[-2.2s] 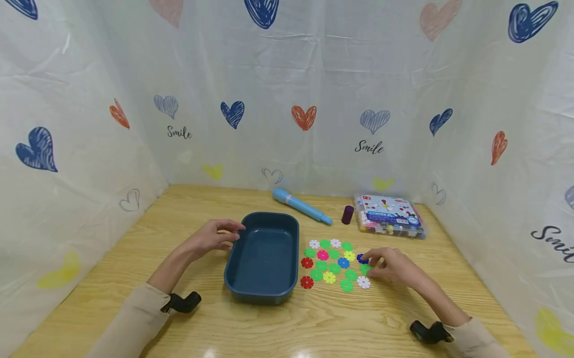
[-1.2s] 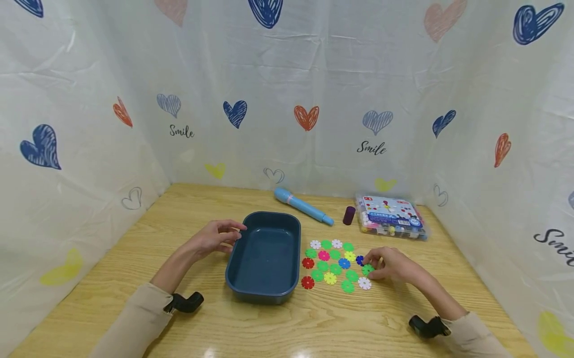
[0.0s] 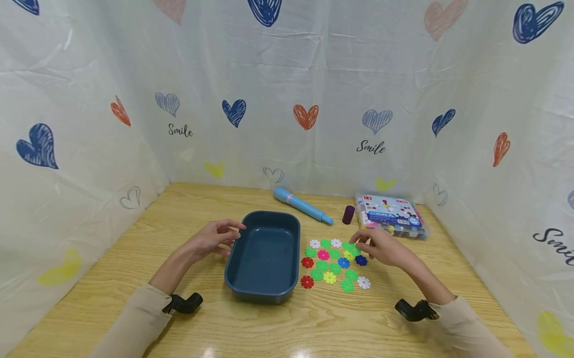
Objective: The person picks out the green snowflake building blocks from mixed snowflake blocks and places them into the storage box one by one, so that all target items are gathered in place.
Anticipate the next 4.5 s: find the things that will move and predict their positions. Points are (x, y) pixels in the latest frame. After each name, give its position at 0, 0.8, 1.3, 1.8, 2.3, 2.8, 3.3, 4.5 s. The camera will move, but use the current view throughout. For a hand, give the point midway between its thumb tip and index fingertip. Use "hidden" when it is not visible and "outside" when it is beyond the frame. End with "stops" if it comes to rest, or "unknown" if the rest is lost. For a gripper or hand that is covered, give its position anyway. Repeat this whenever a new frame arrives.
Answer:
green snowflake block: (354, 251) (322, 231) (302, 221) (280, 217) (258, 229) (259, 233) stops
right hand: (353, 247) (319, 228) (299, 217) (275, 213) (256, 227) (258, 232) (256, 231) (330, 247)

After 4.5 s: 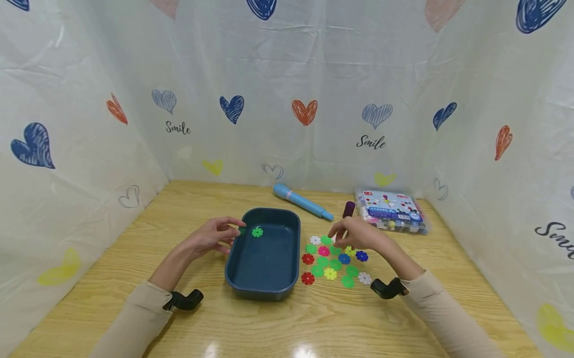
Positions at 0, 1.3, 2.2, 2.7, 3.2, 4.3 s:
green snowflake block: (352, 271) (353, 271) (354, 268) (347, 243) (319, 224) (258, 232)
right hand: (330, 244) (352, 271) (353, 268) (343, 241) (315, 222) (256, 229)

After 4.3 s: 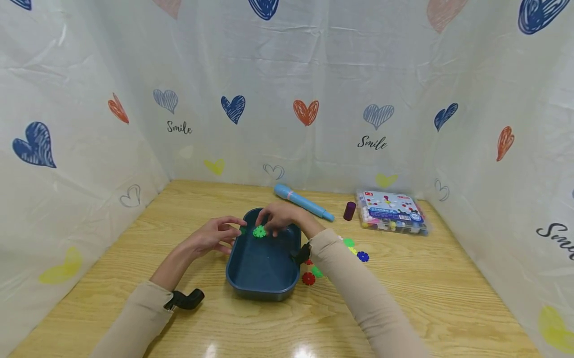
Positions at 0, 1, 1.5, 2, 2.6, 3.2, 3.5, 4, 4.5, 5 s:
green snowflake block: (349, 283) (349, 283) (349, 283) (349, 283) (349, 283) (349, 283) (349, 283) (348, 282) (353, 277) (353, 268)
right hand: (257, 230) (252, 236) (267, 220) (308, 233) (347, 267) (349, 283) (349, 285) (348, 285) (350, 275) (349, 266)

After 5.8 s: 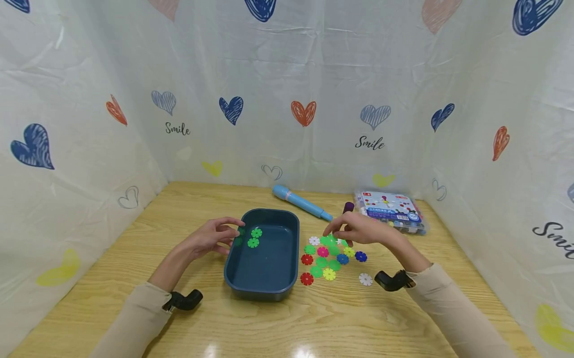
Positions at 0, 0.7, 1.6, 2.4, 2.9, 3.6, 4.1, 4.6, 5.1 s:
green snowflake block: (329, 240) (304, 228) (267, 228) (255, 242) (252, 251) stops
right hand: (327, 238) (299, 224) (263, 224) (252, 238) (249, 248) (247, 244) (272, 226) (316, 239) (335, 256)

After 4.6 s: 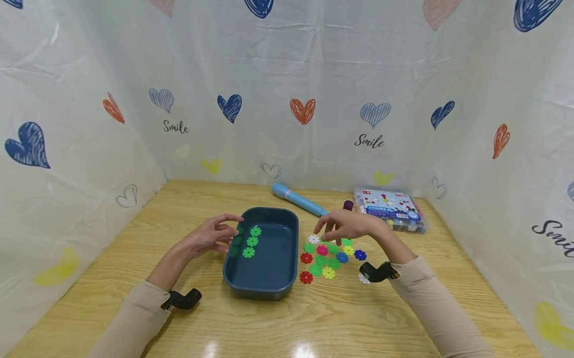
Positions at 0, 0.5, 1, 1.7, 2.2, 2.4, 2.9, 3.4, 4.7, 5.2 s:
green snowflake block: (334, 264) (334, 264) (334, 264) (334, 264) (334, 265) (336, 264) (339, 259) (342, 256) (301, 229) (272, 234)
right hand: (316, 238) (335, 255) (336, 265) (332, 267) (334, 268) (335, 267) (336, 264) (340, 257) (297, 226) (268, 231)

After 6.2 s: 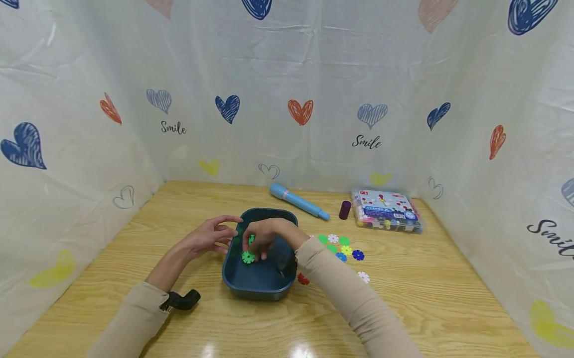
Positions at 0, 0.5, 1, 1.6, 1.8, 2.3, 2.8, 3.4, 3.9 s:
right hand: (242, 255) (239, 259) (257, 235) (325, 233) (337, 235) (345, 237) (343, 241) stops

